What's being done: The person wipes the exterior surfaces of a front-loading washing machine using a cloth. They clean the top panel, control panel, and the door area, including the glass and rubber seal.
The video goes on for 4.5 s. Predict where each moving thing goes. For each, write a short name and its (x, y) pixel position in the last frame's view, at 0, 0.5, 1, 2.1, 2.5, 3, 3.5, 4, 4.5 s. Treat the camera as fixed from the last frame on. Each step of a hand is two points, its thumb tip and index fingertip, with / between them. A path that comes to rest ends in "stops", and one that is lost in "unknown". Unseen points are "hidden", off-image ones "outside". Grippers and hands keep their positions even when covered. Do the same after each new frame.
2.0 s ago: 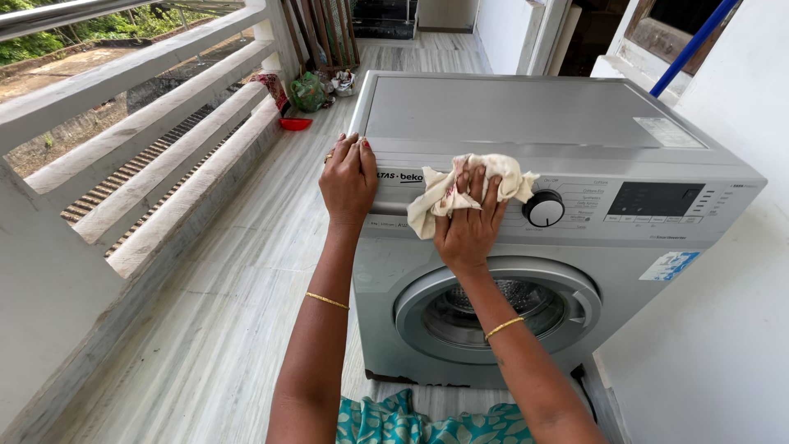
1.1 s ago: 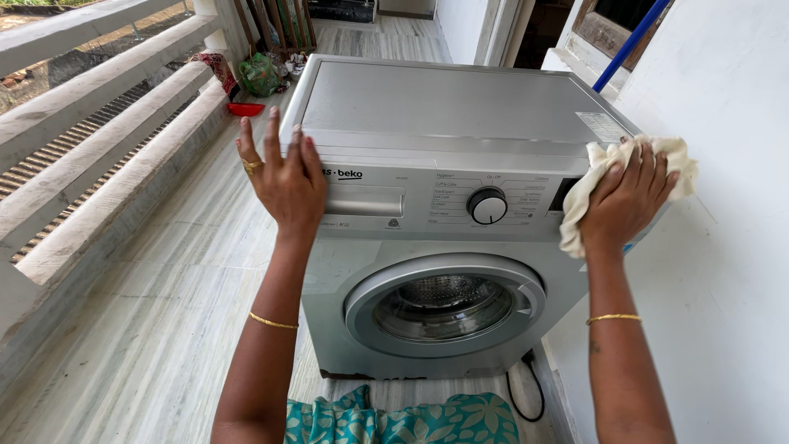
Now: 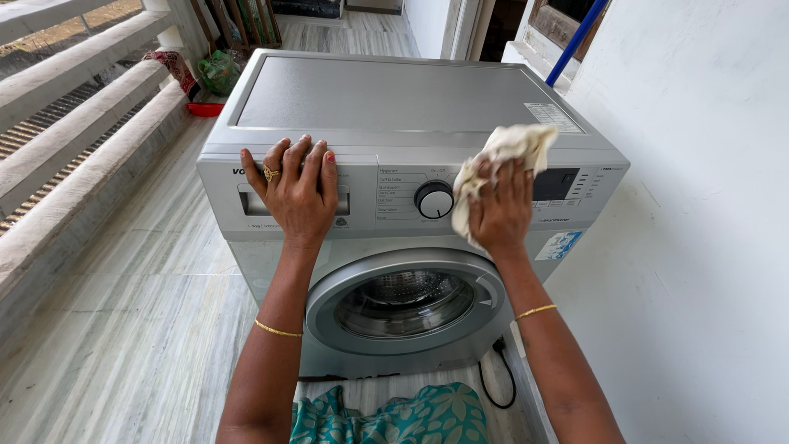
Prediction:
cream floral cloth: (501, 176) (553, 204) (497, 163) (340, 149) (343, 133) (324, 151) (316, 176) (403, 185) (354, 162)
left hand: (327, 154)/(324, 146) (327, 153)/(321, 144) (327, 156)/(320, 146) (295, 81)/(297, 92) (315, 99)/(326, 101) (362, 134)/(358, 115) (330, 176)/(314, 143) (422, 177)/(416, 144) (364, 87)/(345, 105)
right hand: (476, 194)/(488, 164) (550, 218)/(552, 202) (485, 136)/(489, 138) (355, 38)/(376, 67) outside/(375, 2) (383, 77)/(409, 59) (499, 111)/(514, 114) (497, 113)/(514, 113) (466, 90)/(476, 97)

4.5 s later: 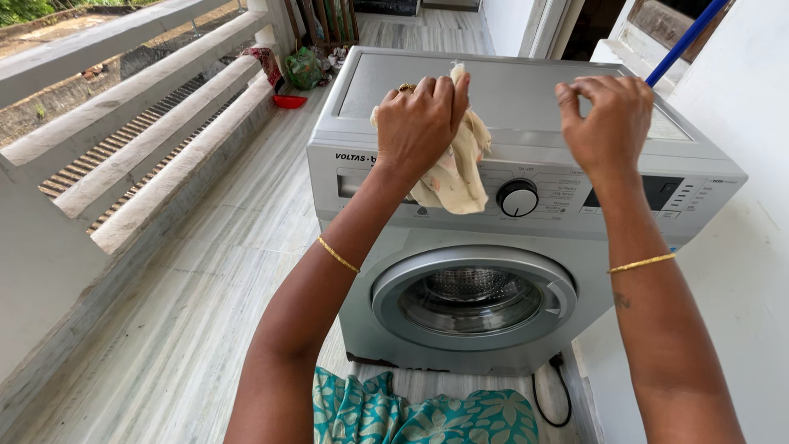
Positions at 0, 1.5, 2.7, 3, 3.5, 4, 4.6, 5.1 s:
cream floral cloth: (446, 154) (690, 169) (628, 216) (595, 171) (586, 201) (597, 240) (441, 158) (456, 177)
left hand: (467, 83)/(444, 99) (332, 129)/(326, 114) (369, 125)/(367, 123) (361, 131)/(364, 129) (367, 129)/(368, 128) (366, 132)/(367, 131) (362, 155)/(346, 119) (438, 178)/(421, 145)
right hand: (565, 89)/(573, 97) (685, 137)/(687, 133) (594, 206)/(602, 183) (573, 186)/(581, 156) (554, 212)/(562, 184) (558, 257)/(562, 231) (407, 169)/(427, 126) (456, 197)/(461, 146)

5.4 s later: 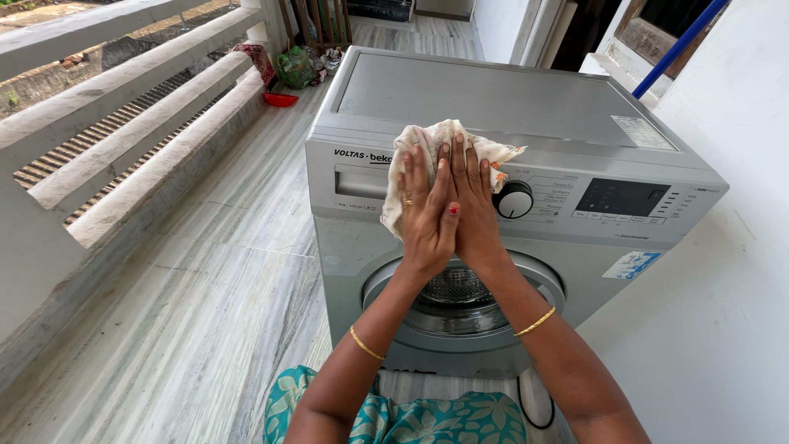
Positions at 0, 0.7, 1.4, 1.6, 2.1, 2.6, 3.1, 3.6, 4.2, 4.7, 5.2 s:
cream floral cloth: (443, 170) (365, 201) (402, 209) (450, 185) (351, 204) (341, 143) (454, 174) (401, 211) (458, 155) (413, 178) (600, 194)
left hand: (447, 201)/(439, 162) (389, 191)/(364, 167) (432, 210)/(417, 184) (476, 196)/(487, 167) (367, 208)/(364, 187) (358, 138)/(343, 112) (469, 190)/(490, 170) (414, 216)/(421, 201) (492, 127)/(475, 96) (368, 119)/(364, 149) (369, 128)/(365, 123)
right hand: (431, 190)/(444, 144) (539, 112)/(567, 83) (531, 119)/(554, 104) (531, 124)/(553, 111) (533, 122)/(552, 115) (535, 123)/(549, 121) (535, 126)/(549, 126) (534, 118)/(551, 118) (558, 91)/(557, 80) (389, 140)/(400, 128) (623, 151)/(619, 141)

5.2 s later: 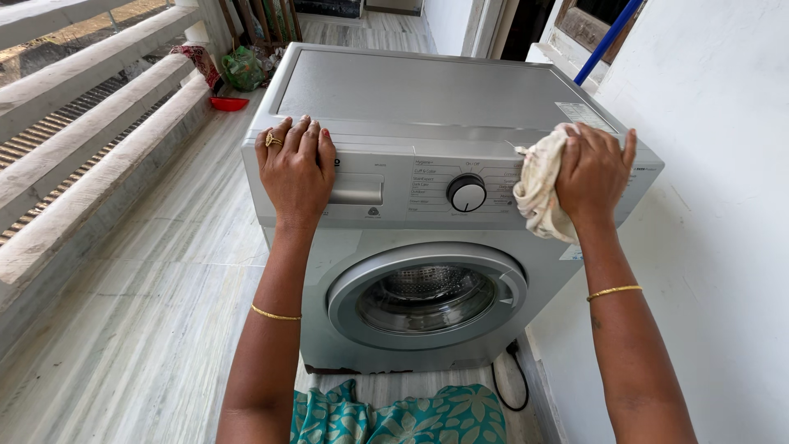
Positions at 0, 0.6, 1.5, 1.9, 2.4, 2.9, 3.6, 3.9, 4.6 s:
cream floral cloth: (552, 181) (565, 182) (592, 232) (554, 177) (518, 234) (394, 212) (309, 270) (334, 249) (327, 184)
left hand: (319, 131)/(316, 127) (318, 135)/(318, 129) (318, 134)/(317, 130) (330, 135)/(326, 131) (330, 138)/(321, 133) (335, 141)/(327, 129) (337, 156)/(306, 127) (335, 155)/(309, 126) (301, 126)/(238, 87)
right hand: (569, 138)/(565, 129) (570, 171)/(593, 138) (585, 214)/(626, 197) (552, 164)/(566, 129) (485, 245)/(489, 221) (362, 214)/(345, 189) (288, 282)/(258, 268) (325, 249)/(286, 252) (285, 185)/(282, 148)

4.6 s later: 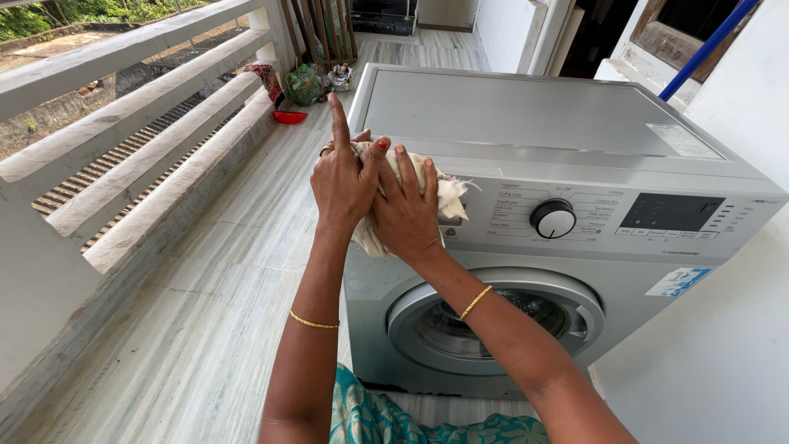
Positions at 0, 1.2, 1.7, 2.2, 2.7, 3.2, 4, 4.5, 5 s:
cream floral cloth: (404, 197) (629, 190) (632, 199) (718, 224) (694, 246) (672, 258) (651, 213) (696, 219) (682, 210)
left hand: (387, 139)/(327, 99) (378, 136)/(364, 124) (505, 158)/(480, 134) (493, 157)/(479, 149) stops
right hand: (362, 196)/(363, 160) (627, 154)/(639, 150) (616, 179)/(632, 151) (720, 201)/(759, 177) (682, 236)/(717, 210) (664, 243)/(699, 216) (641, 205)/(666, 174) (680, 210)/(714, 182) (660, 205)/(692, 177)

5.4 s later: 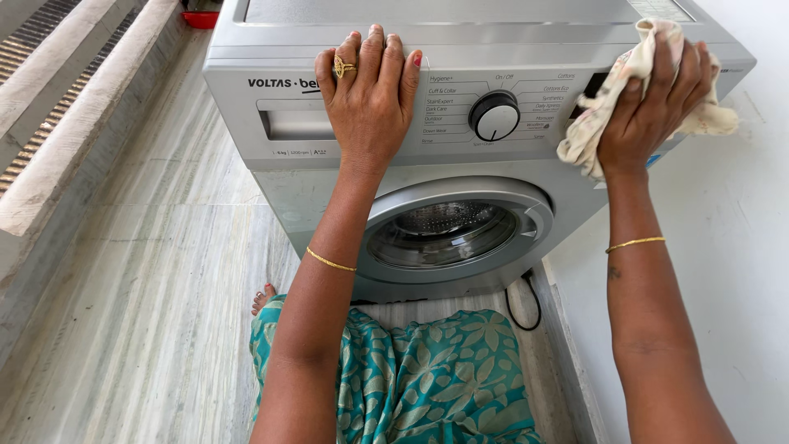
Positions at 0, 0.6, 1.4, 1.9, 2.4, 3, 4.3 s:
cream floral cloth: (637, 101) (458, 68) (342, 63) (503, 61) (609, 59) (333, 62) (565, 60)
left hand: (415, 55)/(394, 39) (397, 27)/outside outside (547, 12)/outside (650, 21)/outside (312, 28)/outside (581, 37)/outside
right hand: (632, 79)/(652, 40) (387, 42)/outside (360, 9)/outside (545, 28)/(530, 1) (659, 24)/(656, 6) (298, 6)/outside (574, 2)/outside

